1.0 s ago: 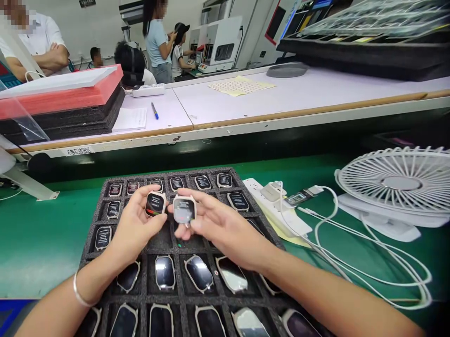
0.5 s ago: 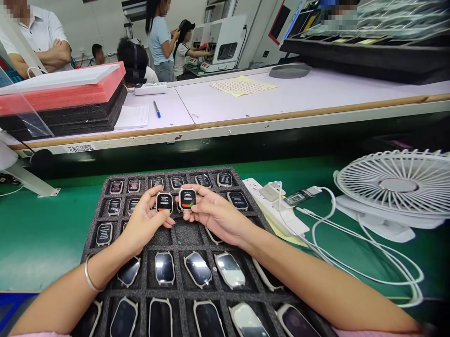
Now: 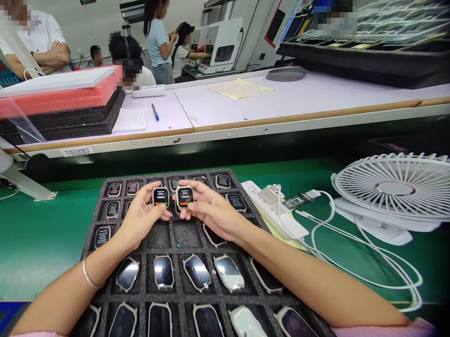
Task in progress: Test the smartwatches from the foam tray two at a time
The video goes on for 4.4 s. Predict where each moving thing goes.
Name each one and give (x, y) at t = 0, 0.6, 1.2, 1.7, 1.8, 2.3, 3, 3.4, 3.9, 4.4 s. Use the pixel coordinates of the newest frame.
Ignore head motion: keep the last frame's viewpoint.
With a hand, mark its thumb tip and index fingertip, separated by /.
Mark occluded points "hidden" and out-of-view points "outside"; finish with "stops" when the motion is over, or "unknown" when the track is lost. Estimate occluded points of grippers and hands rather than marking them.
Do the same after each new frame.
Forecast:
silver-cased smartwatch: (160, 198) (162, 196) (162, 203) (163, 205) (164, 205) (164, 206) (161, 205) (167, 207) (167, 207) (165, 203)
silver-cased smartwatch: (185, 197) (182, 198) (184, 204) (186, 205) (187, 204) (186, 206) (184, 204) (187, 203) (186, 204) (183, 200)
left hand: (170, 204)/(161, 183) (168, 204)/(162, 184) (166, 211)/(163, 191) (167, 212)/(164, 193) (168, 213)/(164, 193) (168, 213)/(164, 196) (172, 214)/(163, 195) (168, 212)/(168, 196) (167, 212)/(168, 197) (165, 208)/(166, 190)
right hand: (185, 207)/(179, 183) (182, 208)/(175, 186) (184, 213)/(178, 194) (185, 213)/(181, 195) (185, 213)/(181, 196) (185, 214)/(181, 195) (183, 213)/(178, 193) (184, 211)/(181, 193) (182, 212)/(181, 195) (184, 195)/(178, 188)

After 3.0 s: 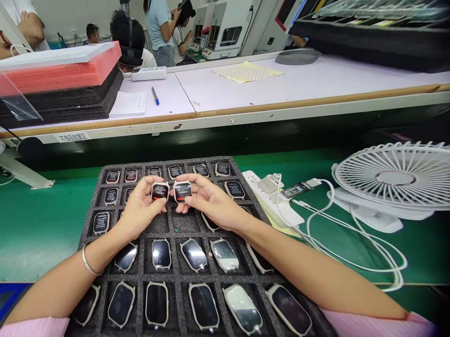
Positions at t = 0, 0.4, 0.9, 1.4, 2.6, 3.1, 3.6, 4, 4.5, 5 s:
silver-cased smartwatch: (160, 192) (166, 194) (166, 194) (164, 190) hidden (150, 165) (154, 174) (157, 180) stops
silver-cased smartwatch: (183, 191) (186, 190) (185, 191) (183, 187) hidden (173, 164) (175, 172) (178, 175) stops
left hand: (171, 201)/(162, 183) (167, 200)/(166, 183) (166, 199)/(167, 184) (164, 195)/(165, 177) unknown
right hand: (182, 200)/(177, 180) (183, 198)/(180, 181) (181, 199)/(180, 182) (183, 183)/(177, 175) unknown

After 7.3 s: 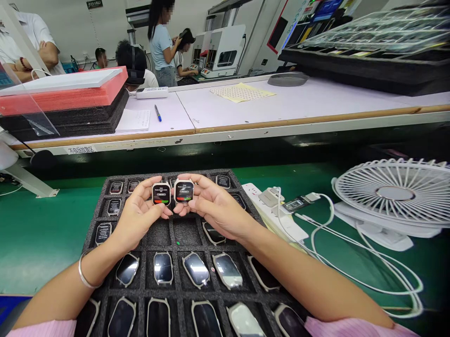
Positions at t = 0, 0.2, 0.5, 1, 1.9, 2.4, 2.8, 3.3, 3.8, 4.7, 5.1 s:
silver-cased smartwatch: (161, 195) (162, 195) (165, 199) (161, 198) (163, 233) (159, 234) stops
silver-cased smartwatch: (184, 191) (184, 191) (186, 198) (183, 196) (187, 233) stops
silver-cased smartwatch: (214, 232) (214, 232) (214, 232) (214, 232) (214, 232) (226, 232) (179, 185) (148, 202) (150, 206) stops
silver-cased smartwatch: hidden hidden hidden hidden (248, 240) (241, 228) (243, 217) (167, 212) (169, 210) stops
left hand: (168, 204)/(161, 179) (166, 202)/(161, 180) (161, 195)/(163, 184) (172, 208)/(161, 186) (174, 236)/(170, 221) (223, 242)/(218, 231) (190, 186)/(182, 181) (159, 205)/(158, 190) (162, 210)/(159, 195) stops
right hand: (185, 206)/(179, 180) (185, 204)/(179, 180) (180, 197)/(179, 187) (184, 205)/(177, 184) (208, 221)/(204, 205) (238, 229)/(244, 226) (229, 217)/(223, 213) (171, 215)/(157, 198) (174, 214)/(161, 201) (176, 219)/(160, 205) (176, 218)/(159, 204)

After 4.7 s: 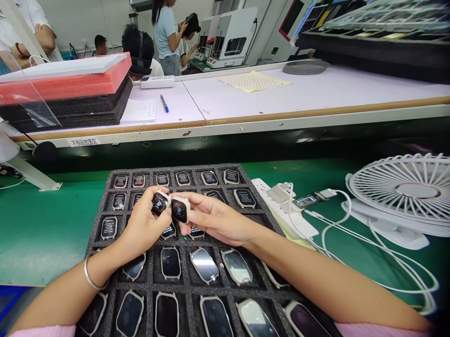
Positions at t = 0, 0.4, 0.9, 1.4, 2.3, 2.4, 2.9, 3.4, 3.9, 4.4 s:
silver-cased smartwatch: (160, 203) (160, 203) (160, 204) (160, 203) (160, 203) (159, 202) (165, 196) (169, 203) stops
silver-cased smartwatch: (180, 210) (181, 209) (181, 209) (181, 209) (183, 209) (183, 207) (190, 194) (189, 199) stops
left hand: (172, 208)/(168, 192) (172, 206)/(168, 191) (172, 207)/(167, 191) (171, 207)/(167, 191) (171, 208)/(168, 192) (171, 207)/(166, 190) (165, 191)/(163, 183) (172, 203)/(168, 191) (174, 204)/(169, 192) (171, 210)/(169, 192)
right hand: (187, 215)/(167, 200) (187, 214)/(167, 199) (187, 214)/(167, 199) (188, 213)/(169, 199) (190, 215)/(172, 199) (190, 210)/(172, 196) (190, 197)/(183, 184) (187, 205)/(181, 188) (186, 205)/(180, 189) (188, 209)/(181, 188)

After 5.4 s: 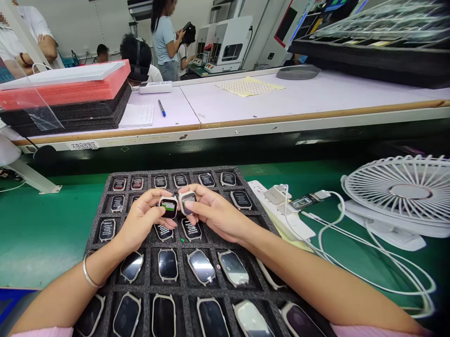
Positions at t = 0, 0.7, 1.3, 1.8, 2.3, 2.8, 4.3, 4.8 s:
silver-cased smartwatch: (168, 207) (168, 207) (166, 206) (184, 247) (178, 258) (163, 200) (164, 187) (165, 191)
silver-cased smartwatch: (188, 202) (188, 204) (186, 203) (183, 194) (235, 282) (194, 191) (187, 185) (187, 188)
left hand: (168, 208)/(169, 197) (169, 209)/(170, 197) (172, 206)/(168, 195) (193, 278)/(194, 211) (189, 277)/(183, 198) (172, 200)/(164, 183) (171, 194)/(163, 171) (173, 202)/(165, 177)
right hand: (182, 204)/(180, 194) (182, 206)/(180, 196) (183, 205)/(178, 193) (185, 203)/(178, 181) (253, 300)/(206, 252) (196, 183)/(189, 180) (189, 197)/(181, 174) (189, 203)/(182, 178)

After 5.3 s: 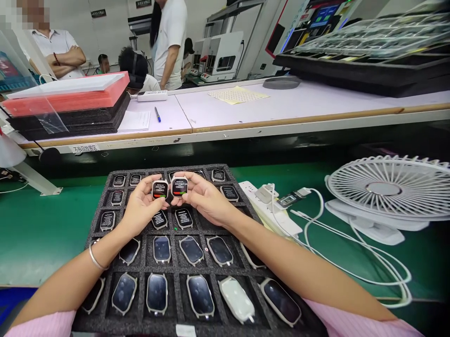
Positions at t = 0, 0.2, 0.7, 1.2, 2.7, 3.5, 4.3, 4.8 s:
silver-cased smartwatch: (160, 190) (160, 190) (160, 191) (163, 191) (147, 62) (138, 34) (155, 195) (158, 197)
silver-cased smartwatch: (179, 186) (179, 187) (180, 187) (181, 187) (180, 48) outside (173, 191) (175, 193)
left hand: (169, 199)/(160, 177) (169, 199)/(160, 178) (169, 199)/(160, 178) (165, 197)/(163, 180) (157, 85)/(142, 25) (168, 70)/outside (162, 199)/(158, 184) (163, 198)/(160, 187)
right hand: (180, 198)/(175, 176) (182, 200)/(174, 177) (181, 198)/(175, 177) (181, 196)/(177, 178) (186, 30)/(178, 15) (196, 50)/outside (173, 196)/(169, 182) (174, 194)/(170, 184)

